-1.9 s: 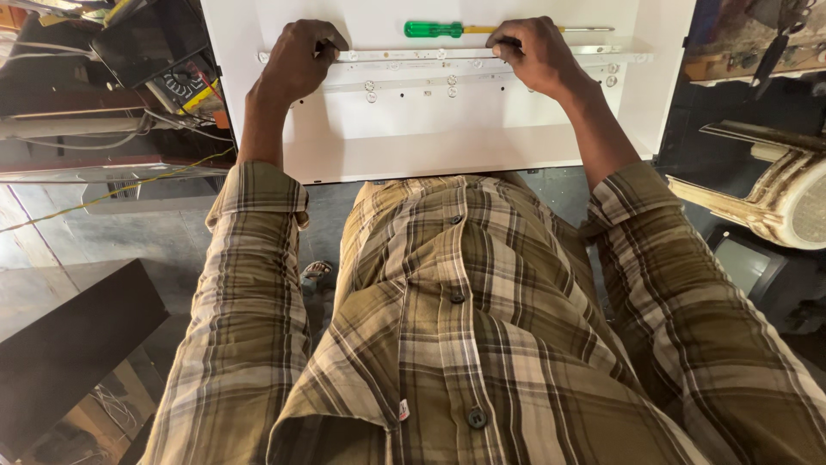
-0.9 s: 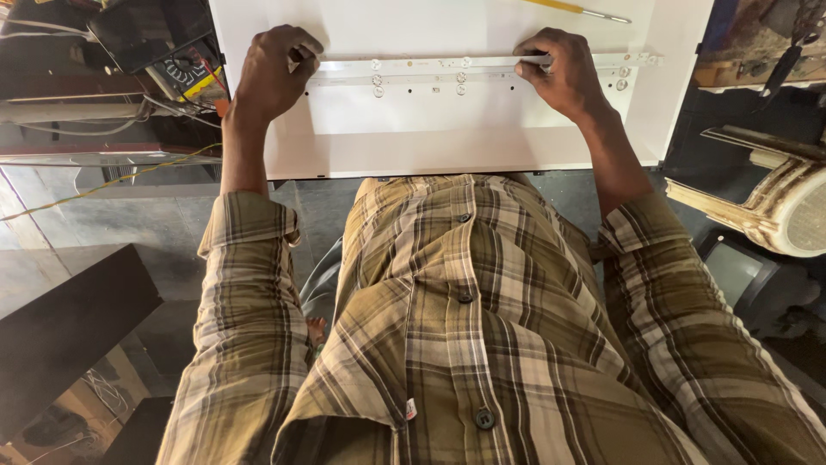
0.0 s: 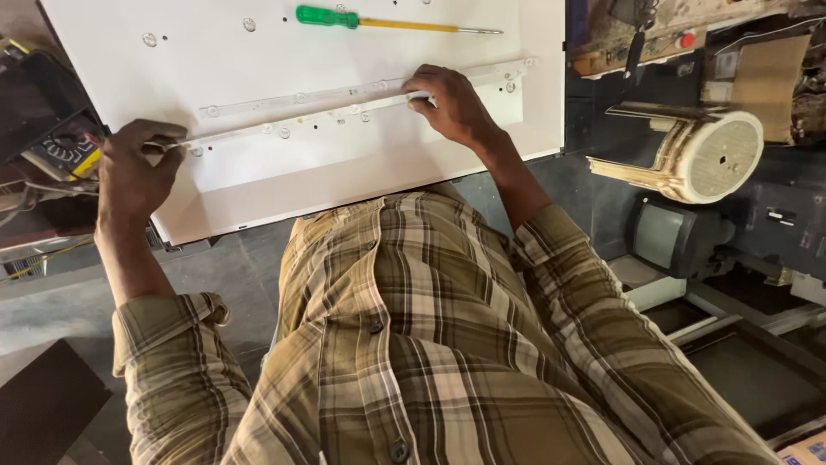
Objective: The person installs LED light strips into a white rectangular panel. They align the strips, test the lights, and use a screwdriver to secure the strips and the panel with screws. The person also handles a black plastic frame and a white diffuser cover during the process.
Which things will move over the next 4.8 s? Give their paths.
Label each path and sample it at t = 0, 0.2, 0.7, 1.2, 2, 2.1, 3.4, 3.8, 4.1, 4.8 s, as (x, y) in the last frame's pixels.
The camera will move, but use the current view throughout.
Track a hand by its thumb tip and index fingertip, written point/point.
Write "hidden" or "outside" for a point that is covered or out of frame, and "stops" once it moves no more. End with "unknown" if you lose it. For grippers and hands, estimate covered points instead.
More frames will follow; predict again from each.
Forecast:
white LED strip: (333, 114) (329, 113) (339, 129) (328, 126) (357, 79) stops
white LED strip: (382, 85) (382, 85) (382, 85) (382, 85) (382, 85) (382, 85) (382, 85) (382, 85) (364, 88) (367, 87)
left hand: (181, 151)/(179, 133) (157, 149)/(163, 136) (156, 141)/(162, 137) (162, 133)/(160, 134) (202, 122)/(192, 111) (207, 124)/(195, 105) (205, 131)/(203, 121) (189, 130)/(189, 121) (154, 135)/(159, 101) (177, 130)/(172, 104)
right hand: (411, 106)/(410, 91) (462, 100)/(465, 88) (495, 89)/(495, 72) (441, 129)/(439, 109) (448, 71)/(446, 60) (448, 76)/(445, 62) (544, 70)/(539, 50) (520, 67)/(515, 53) (521, 66)/(514, 51) (526, 65)/(520, 46)

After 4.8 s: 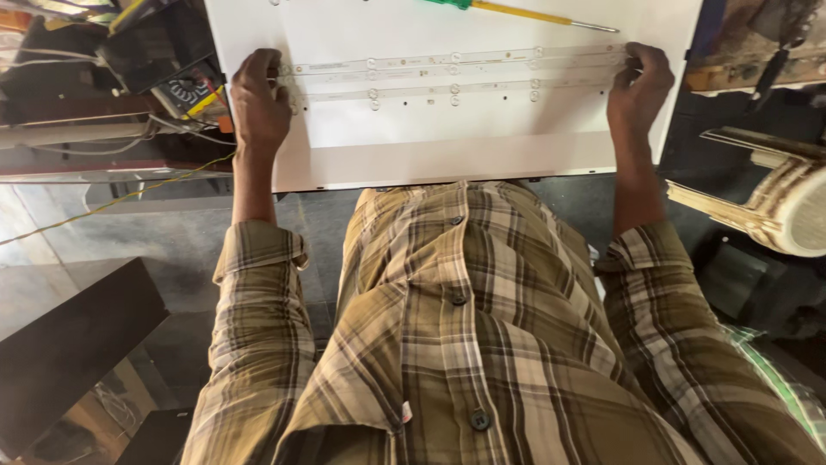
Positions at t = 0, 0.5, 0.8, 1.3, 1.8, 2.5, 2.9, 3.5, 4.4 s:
white LED strip: (454, 58) (456, 55) (456, 55) (455, 55) (453, 54) (460, 63) (459, 63) (461, 74) (464, 65)
left hand: (276, 86)/(277, 60) (279, 81)/(284, 63) (282, 80)/(285, 67) (281, 82)/(286, 68) (326, 86)/(323, 56) (328, 85)/(327, 75) (318, 86)/(323, 70) (309, 94)/(311, 89) (320, 87)/(316, 75)
right hand: (631, 69)/(630, 47) (632, 62)/(632, 47) (625, 62)/(628, 49) (619, 67)/(621, 51) (529, 67)/(529, 38) (534, 65)/(536, 48) (536, 69)/(539, 55) (521, 90)/(525, 78) (532, 82)/(531, 63)

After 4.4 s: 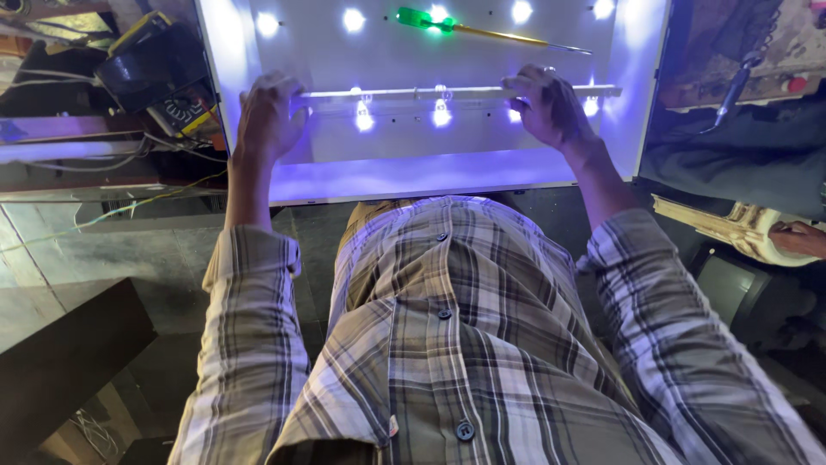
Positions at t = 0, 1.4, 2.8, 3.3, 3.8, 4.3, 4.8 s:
green-handled screwdriver: (481, 32) (480, 29) (598, 163) (514, 188) (457, 139) (450, 131) (462, 132)
white LED strip: (443, 89) (419, 80) stops
left hand: (305, 111)/(302, 99) (280, 184)/(276, 183) (292, 175)/(283, 174) (294, 183)/(281, 183) (300, 197)/(297, 193) (242, 195)/(237, 188) (203, 186)/(190, 177)
right hand: (510, 104)/(507, 86) (512, 35)/(511, 33) (526, 170)/(539, 161) (467, 156)/(470, 147) (414, 132)/(416, 123) (405, 124)/(409, 118) (416, 124)/(420, 118)

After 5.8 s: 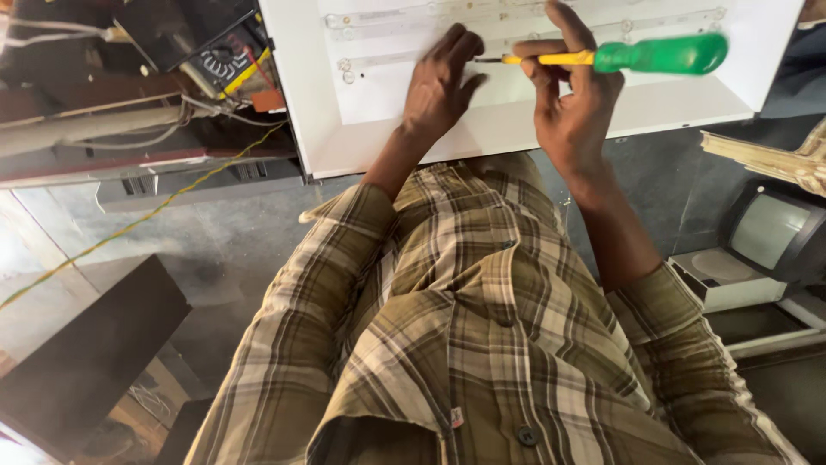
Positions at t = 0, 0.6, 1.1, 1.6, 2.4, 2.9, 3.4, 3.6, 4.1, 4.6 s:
green-handled screwdriver: (587, 58) (641, 64) (742, 44) (737, 57) (707, 59) (690, 60) (755, 11) (722, 51) outside outside
left hand: (488, 76)/(476, 56) (478, 58)/(477, 51) (451, 68)/(463, 49) (472, 51)/(465, 51) unknown
right hand: (525, 51)/(547, 8) (591, 56)/(597, 42) (682, 35)/(693, 26) (679, 46)/(693, 35) unknown

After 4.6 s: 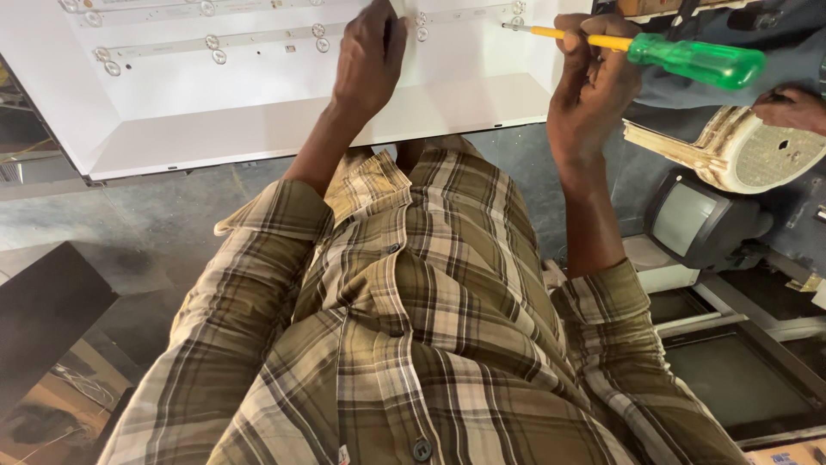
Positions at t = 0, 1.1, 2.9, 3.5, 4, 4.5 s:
green-handled screwdriver: (623, 44) (619, 29) hidden outside outside hidden
right hand: (572, 30)/(582, 29) (550, 24)/(570, 15) outside outside outside unknown

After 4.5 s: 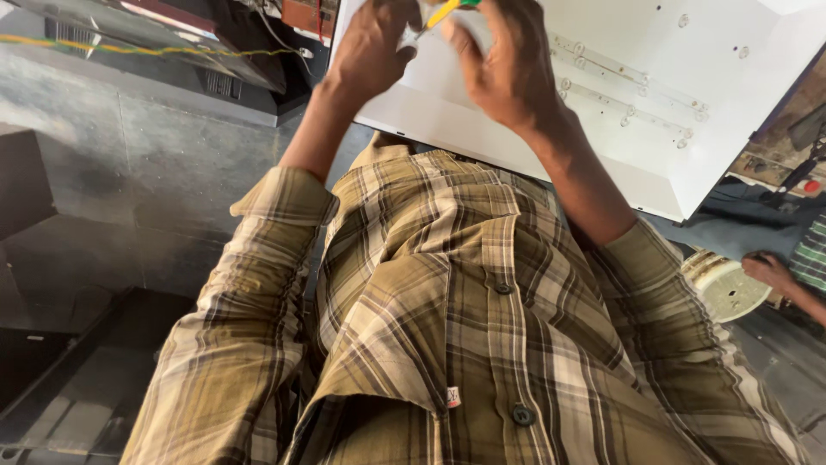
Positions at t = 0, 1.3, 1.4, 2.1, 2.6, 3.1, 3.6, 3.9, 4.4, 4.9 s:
green-handled screwdriver: hidden (642, 1) (656, 11) (650, 20) stops
left hand: (418, 48)/(413, 22) (391, 35)/(391, 26) (389, 32)/(388, 26) (392, 60)/(393, 71) (422, 89)/(427, 85) (426, 94)/(429, 89) (393, 90)/(391, 90) (341, 106)/(335, 103) (325, 114)/(288, 92) (322, 111)/(284, 91)

